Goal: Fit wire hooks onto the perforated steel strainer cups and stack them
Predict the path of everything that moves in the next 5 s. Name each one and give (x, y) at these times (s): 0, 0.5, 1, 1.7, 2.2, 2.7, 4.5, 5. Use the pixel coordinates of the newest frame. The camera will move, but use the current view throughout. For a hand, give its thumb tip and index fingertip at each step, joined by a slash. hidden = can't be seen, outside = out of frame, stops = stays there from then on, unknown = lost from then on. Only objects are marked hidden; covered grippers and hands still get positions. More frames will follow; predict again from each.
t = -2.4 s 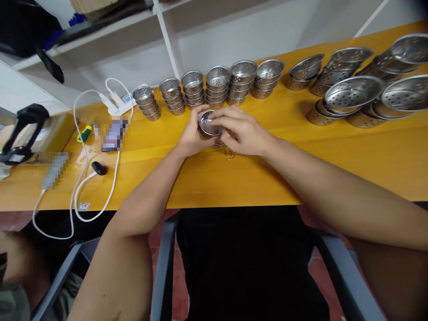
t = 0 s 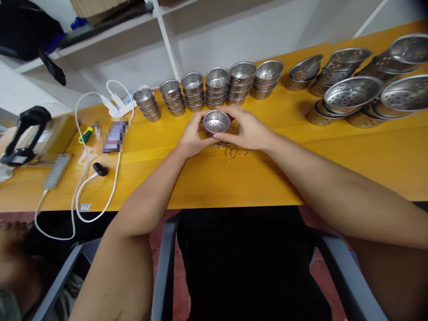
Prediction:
perforated steel strainer cup: (216, 123) hidden hidden (268, 65) (265, 70) (269, 72) stops
perforated steel strainer cup: (305, 69) hidden hidden hidden hidden hidden hidden (316, 48)
perforated steel strainer cup: (296, 82) hidden hidden hidden hidden hidden hidden (301, 64)
left hand: (221, 140)/(213, 112) (214, 132)/(209, 113) stops

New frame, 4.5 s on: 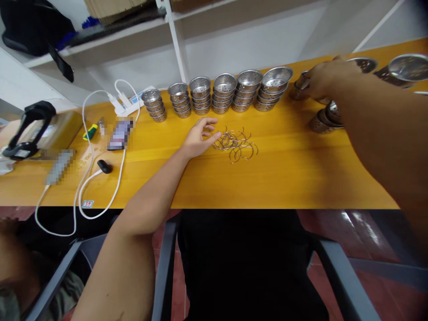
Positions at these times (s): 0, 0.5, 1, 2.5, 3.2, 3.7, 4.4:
perforated steel strainer cup: hidden (319, 59) (308, 16) (219, 129) (215, 120) (214, 115) (223, 122)
perforated steel strainer cup: hidden (304, 73) (284, 31) (207, 130) (204, 126) (201, 123) (205, 127)
left hand: (220, 134)/(217, 123) (219, 135)/(217, 123) (221, 131)/(216, 120) (220, 139)/(214, 124) (217, 128)/(209, 118) (212, 128)/(206, 109) (221, 143)/(215, 111)

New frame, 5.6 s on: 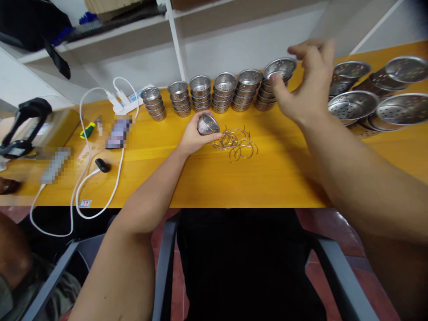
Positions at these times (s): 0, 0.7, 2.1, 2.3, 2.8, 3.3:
perforated steel strainer cup: (208, 126) (213, 126) (213, 125) (210, 121) (222, 124) (250, 56)
curved wire hook: hidden (216, 132) (235, 124) (240, 121) hidden hidden
right hand: (267, 81)/(279, 54) (213, 140)/(208, 135) (238, 112)/(238, 129) (236, 112)/(240, 128) (216, 137)/(219, 114) (241, 69)/(250, 46)

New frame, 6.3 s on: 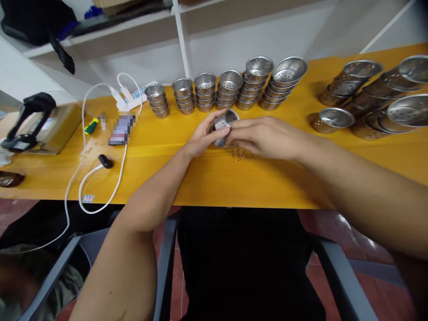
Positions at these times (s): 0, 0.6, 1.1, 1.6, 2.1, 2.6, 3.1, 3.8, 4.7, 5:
perforated steel strainer cup: (226, 123) (218, 118) (217, 117) (220, 119) (214, 115) (213, 114) (236, 77) (230, 74) stops
perforated steel strainer cup: (219, 134) (211, 125) (211, 126) (212, 126) (210, 129) (209, 128) (210, 130) (209, 131) (217, 124) (216, 122)
left hand: (226, 129)/(228, 115) (228, 130)/(222, 104) (219, 134)/(219, 106) (224, 135)/(223, 108) (214, 115)/(213, 112) (214, 113)/(213, 110) (217, 116)/(215, 111) (223, 122)/(219, 117) (224, 138)/(222, 112) (225, 135)/(219, 111)
right hand: (234, 141)/(226, 149) (217, 139)/(211, 116) (214, 138)/(223, 132) (225, 121)/(232, 131) (247, 89)/(246, 114) (221, 125)/(224, 115) (227, 98)/(231, 105) (229, 83)/(230, 91) (220, 141)/(208, 125) (219, 138)/(212, 132)

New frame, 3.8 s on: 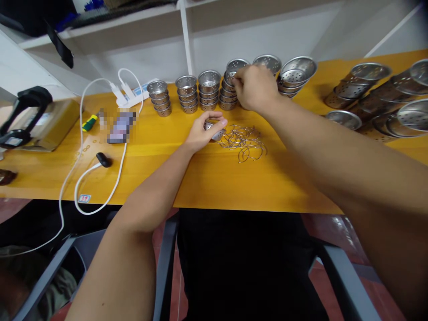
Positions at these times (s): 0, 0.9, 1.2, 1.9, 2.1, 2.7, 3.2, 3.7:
perforated steel strainer cup: (214, 130) (221, 123) (221, 122) (228, 129) (228, 127) (223, 127) (221, 124) (216, 115)
curved wire hook: hidden hidden hidden hidden (234, 121) (232, 126) (246, 113) hidden
left hand: (228, 121)/(223, 116) (228, 138)/(226, 112) (228, 135)/(223, 110) (239, 149)/(234, 118) (238, 146)/(230, 113) (222, 114)/(226, 124) (219, 112)/(227, 118) (224, 123)/(214, 109)
right hand: (234, 82)/(235, 90) (223, 141)/(212, 125) (223, 138)/(216, 132) (225, 129)/(227, 117) (228, 125)/(228, 114) (227, 131)/(233, 134) (253, 104)/(241, 121) (229, 129)/(232, 118)

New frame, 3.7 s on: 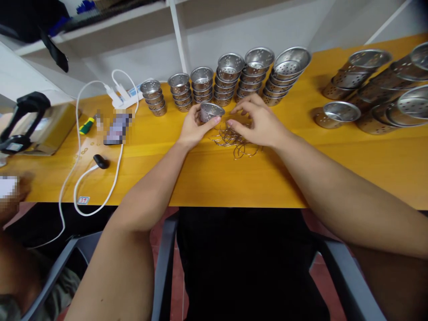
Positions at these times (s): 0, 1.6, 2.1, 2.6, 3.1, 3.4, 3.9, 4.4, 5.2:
perforated steel strainer cup: (210, 113) (202, 67) stops
perforated steel strainer cup: (338, 114) hidden (325, 117) (221, 120) (216, 124) (218, 125) (219, 124) hidden hidden
curved wire hook: hidden hidden hidden hidden hidden (222, 128) (231, 120) (227, 129) (226, 129)
left hand: (218, 121)/(209, 106) (220, 124)/(214, 110) (219, 124)/(215, 112) (229, 138)/(221, 102) (229, 138)/(220, 111) (227, 142)/(223, 115) (229, 138)/(221, 113) unknown
right hand: (223, 126)/(227, 115) (219, 61)/(215, 31) (313, 126)/(312, 111) (235, 130)/(228, 131) (228, 138)/(215, 136) (220, 137)/(223, 140) (227, 116)/(230, 124) (226, 128)/(232, 130) (222, 129)/(224, 127)

